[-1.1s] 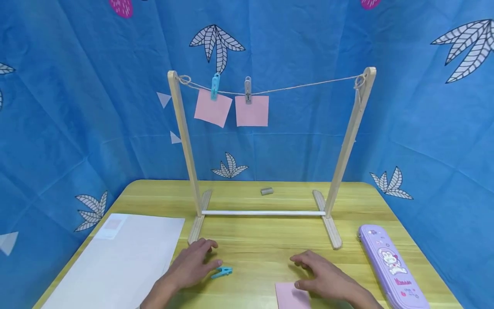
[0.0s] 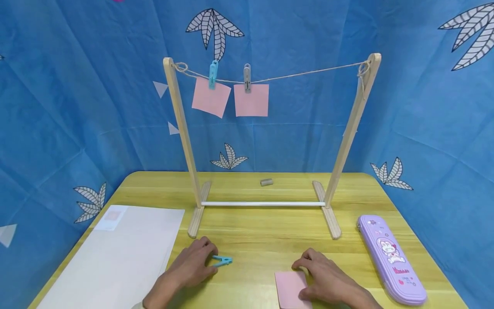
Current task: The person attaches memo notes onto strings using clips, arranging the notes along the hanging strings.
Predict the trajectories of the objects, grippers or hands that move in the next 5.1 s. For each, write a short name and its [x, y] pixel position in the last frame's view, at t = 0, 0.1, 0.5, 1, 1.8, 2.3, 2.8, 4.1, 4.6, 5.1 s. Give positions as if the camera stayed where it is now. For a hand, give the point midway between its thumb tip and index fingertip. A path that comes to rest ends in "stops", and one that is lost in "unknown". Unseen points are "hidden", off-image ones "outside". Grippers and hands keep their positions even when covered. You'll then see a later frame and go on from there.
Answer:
light blue clothespin: [222, 261] [222, 261] [222, 260] [221, 260] [223, 260] [222, 251] [226, 231] [241, 171] [245, 138] [246, 96]
pink memo note: [293, 290] [293, 290] [294, 290] [294, 290] [294, 287] [294, 277] [296, 248] [302, 158] [302, 144] [298, 126]
left hand: [221, 261] [221, 261] [220, 262] [219, 261] [221, 260] [221, 250] [223, 231] [237, 169] [239, 136] [238, 93]
right hand: [295, 280] [296, 281] [299, 282] [301, 284] [299, 281] [296, 263] [301, 237] [313, 144] [314, 134] [309, 115]

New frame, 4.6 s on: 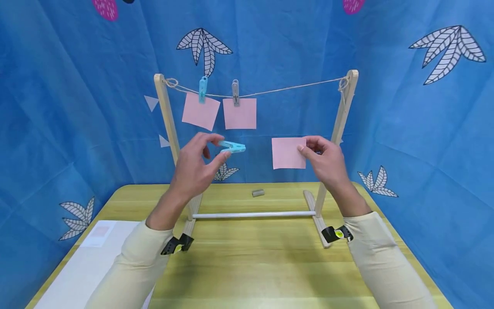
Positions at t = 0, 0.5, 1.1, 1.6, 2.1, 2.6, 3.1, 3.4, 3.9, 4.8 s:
light blue clothespin: [234, 148] [234, 108] [248, 87] [259, 82] [262, 82] [266, 84] [271, 87] [273, 90] [275, 92] [277, 90]
pink memo note: [289, 153] [284, 136] [284, 117] [281, 114] [279, 111] stops
left hand: [229, 147] [227, 106] [243, 81] [258, 76] [262, 75] [267, 76] [273, 78] [277, 82] [281, 82] [263, 78]
right hand: [301, 144] [295, 126] [297, 105] [294, 103] [291, 101] [289, 101] [287, 99] [287, 101] [287, 102] [294, 105]

